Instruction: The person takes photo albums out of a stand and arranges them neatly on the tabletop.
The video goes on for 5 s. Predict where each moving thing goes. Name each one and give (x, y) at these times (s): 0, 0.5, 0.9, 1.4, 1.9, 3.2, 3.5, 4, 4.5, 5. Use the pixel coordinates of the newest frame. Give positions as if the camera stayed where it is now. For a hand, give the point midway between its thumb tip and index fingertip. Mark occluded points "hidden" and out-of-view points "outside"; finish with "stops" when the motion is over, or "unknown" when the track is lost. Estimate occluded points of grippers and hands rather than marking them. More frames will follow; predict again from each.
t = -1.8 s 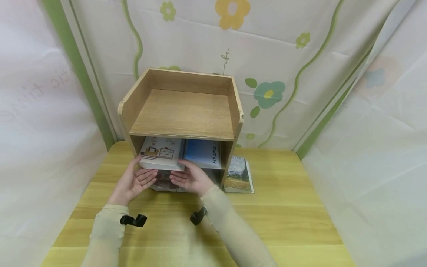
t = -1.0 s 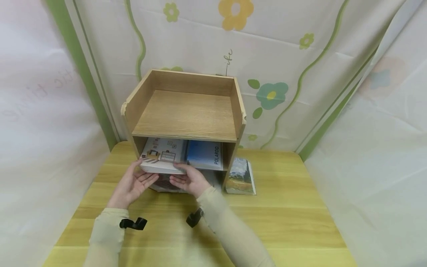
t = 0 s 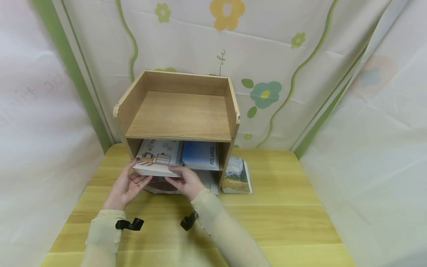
white photo album with room illustration: (159, 156) (158, 157) (158, 158) (159, 159) (158, 161) (157, 168) (157, 170) (157, 172) stops
left hand: (136, 163) (135, 165) (134, 166) (133, 168) (132, 172) (133, 186) (133, 189) (134, 193) (135, 195) (138, 195)
right hand: (169, 168) (169, 169) (169, 172) (168, 173) (167, 177) (168, 188) (169, 189) stops

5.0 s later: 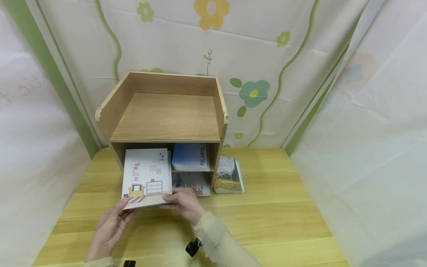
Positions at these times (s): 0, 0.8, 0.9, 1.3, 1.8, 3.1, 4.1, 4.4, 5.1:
white photo album with room illustration: (147, 177) (148, 178) (148, 179) (148, 181) (150, 182) (175, 185) (186, 189) (189, 190) (197, 192)
left hand: (126, 201) (130, 201) (131, 202) (131, 204) (130, 206) (156, 208) (166, 210) (169, 212) (178, 213)
right hand: (161, 195) (163, 196) (163, 196) (164, 198) (166, 200) (189, 204) (199, 207) (202, 209) (210, 211)

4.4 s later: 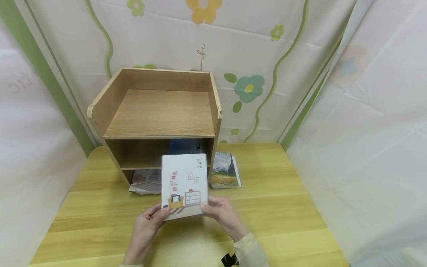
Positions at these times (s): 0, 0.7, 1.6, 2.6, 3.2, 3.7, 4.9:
white photo album with room illustration: (185, 186) (193, 188) (197, 190) (217, 197) (232, 195) (242, 188) (255, 183)
left hand: (165, 208) (174, 209) (180, 210) (201, 219) (217, 216) (227, 208) (243, 200)
right hand: (198, 204) (206, 207) (210, 208) (231, 216) (247, 215) (256, 209) (268, 204)

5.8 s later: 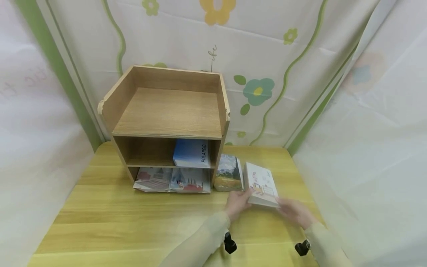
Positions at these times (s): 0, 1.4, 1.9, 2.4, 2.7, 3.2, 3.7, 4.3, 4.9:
white photo album with room illustration: (262, 185) hidden (257, 175) stops

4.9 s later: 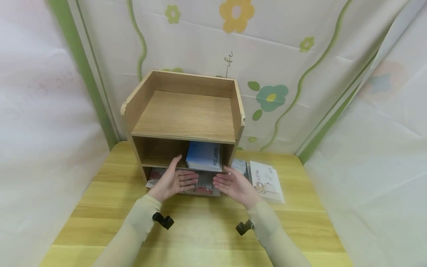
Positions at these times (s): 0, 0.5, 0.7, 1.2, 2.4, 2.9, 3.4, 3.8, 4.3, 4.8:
left hand: (186, 165) (191, 165) (191, 165) (191, 165) (190, 166) (190, 165) (190, 165) (188, 164) (188, 168) (186, 175)
right hand: (222, 172) (221, 170) (220, 170) (222, 167) (218, 168) (214, 168) (215, 168) (216, 169) (214, 175) (211, 180)

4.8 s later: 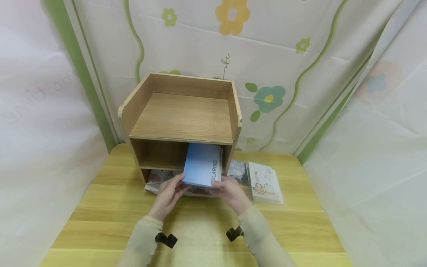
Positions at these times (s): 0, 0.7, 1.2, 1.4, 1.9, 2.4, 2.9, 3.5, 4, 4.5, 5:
blue Polaroid photo album: (203, 165) (201, 171) (201, 176) (202, 178) (202, 179) (203, 181) (202, 182) (204, 193) (211, 199) (221, 205) (228, 208)
left hand: (184, 177) (183, 184) (184, 189) (185, 192) (184, 192) (185, 194) (184, 196) (186, 203) (195, 209) (205, 216) (213, 218)
right hand: (210, 181) (211, 186) (211, 191) (211, 193) (212, 194) (213, 195) (213, 197) (214, 207) (222, 213) (232, 219) (239, 221)

